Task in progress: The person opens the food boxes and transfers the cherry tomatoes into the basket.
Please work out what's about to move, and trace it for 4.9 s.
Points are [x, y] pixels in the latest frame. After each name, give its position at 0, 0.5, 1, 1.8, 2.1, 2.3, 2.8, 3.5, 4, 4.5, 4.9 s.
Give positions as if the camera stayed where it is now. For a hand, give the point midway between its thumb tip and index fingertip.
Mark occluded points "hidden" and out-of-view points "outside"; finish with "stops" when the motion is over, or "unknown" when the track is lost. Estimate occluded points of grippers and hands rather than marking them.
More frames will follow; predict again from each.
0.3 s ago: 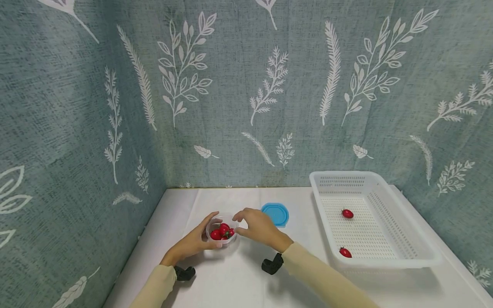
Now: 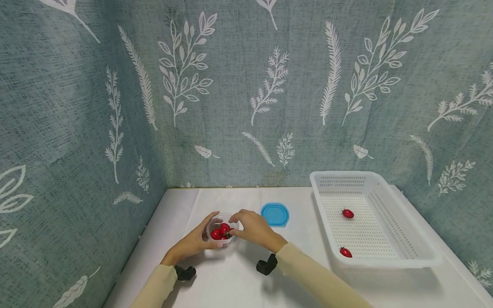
red cherry tomato: [226, 234] [226, 234] [224, 229] [224, 226] [226, 222] [229, 219] [239, 211] [257, 205] [272, 201] [289, 199] [306, 197]
right hand: [224, 227] [219, 230] [218, 231] [218, 227] [221, 222] [223, 220] [233, 212] [251, 206] [265, 203] [282, 201] [299, 199]

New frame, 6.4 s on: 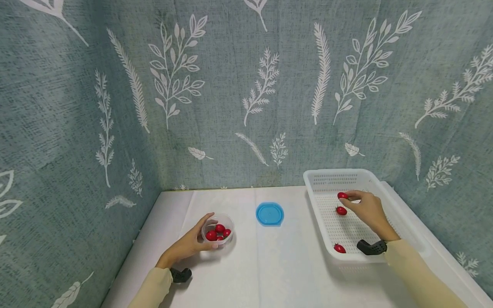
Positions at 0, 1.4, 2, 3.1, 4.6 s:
red cherry tomato: [342, 196] hidden [323, 206] stops
right hand: [334, 197] [299, 196] [276, 201] [234, 223] [203, 235]

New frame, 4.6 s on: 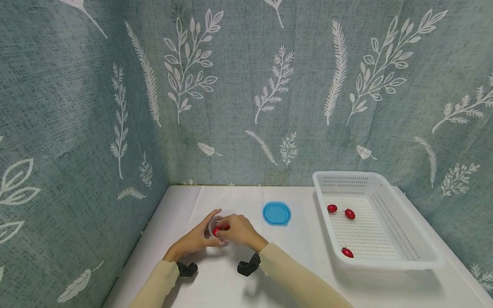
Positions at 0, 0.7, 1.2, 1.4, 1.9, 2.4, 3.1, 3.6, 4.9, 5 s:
red cherry tomato: [217, 232] [217, 231] [217, 230] [216, 230] [218, 229] [228, 224] [237, 220] [256, 211] [314, 200] [317, 200]
right hand: [211, 231] [211, 233] [211, 233] [213, 232] [212, 231] [220, 224] [229, 220] [247, 212] [305, 200] [309, 200]

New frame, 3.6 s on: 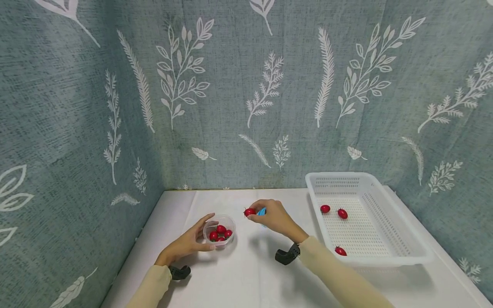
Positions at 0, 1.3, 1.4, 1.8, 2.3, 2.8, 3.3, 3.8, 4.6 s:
red cherry tomato: [250, 212] [306, 200] [309, 200] [324, 201] [338, 205] [349, 208] [355, 210] [359, 226] [359, 226]
right hand: [241, 214] [298, 201] [301, 201] [315, 203] [329, 207] [341, 209] [347, 212] [343, 206] [299, 200]

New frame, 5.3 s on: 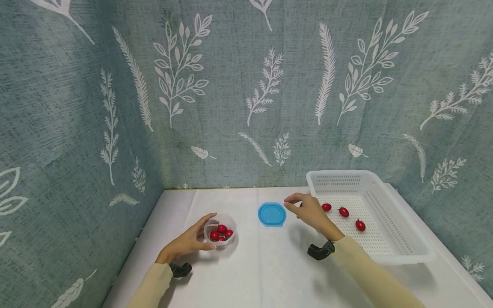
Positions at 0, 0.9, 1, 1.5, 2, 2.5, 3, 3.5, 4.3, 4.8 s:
right hand: [278, 203] [241, 216] [238, 219] [229, 228] [220, 229] [215, 229] [215, 230] [214, 235] [213, 241] [210, 239]

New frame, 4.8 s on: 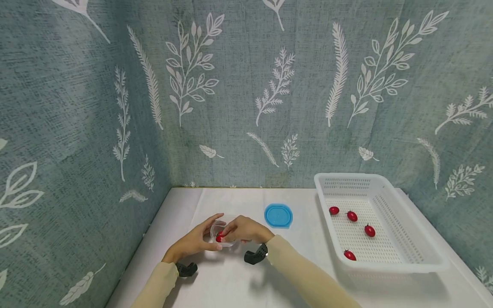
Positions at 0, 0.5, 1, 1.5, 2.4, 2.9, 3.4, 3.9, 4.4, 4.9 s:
red cherry tomato: [220, 236] [222, 236] [225, 232] [234, 225] [254, 215] [271, 211] [291, 207] [308, 204] [326, 204] [342, 208]
right hand: [217, 238] [217, 236] [220, 233] [226, 227] [247, 217] [263, 211] [283, 208] [301, 206] [318, 204] [334, 209]

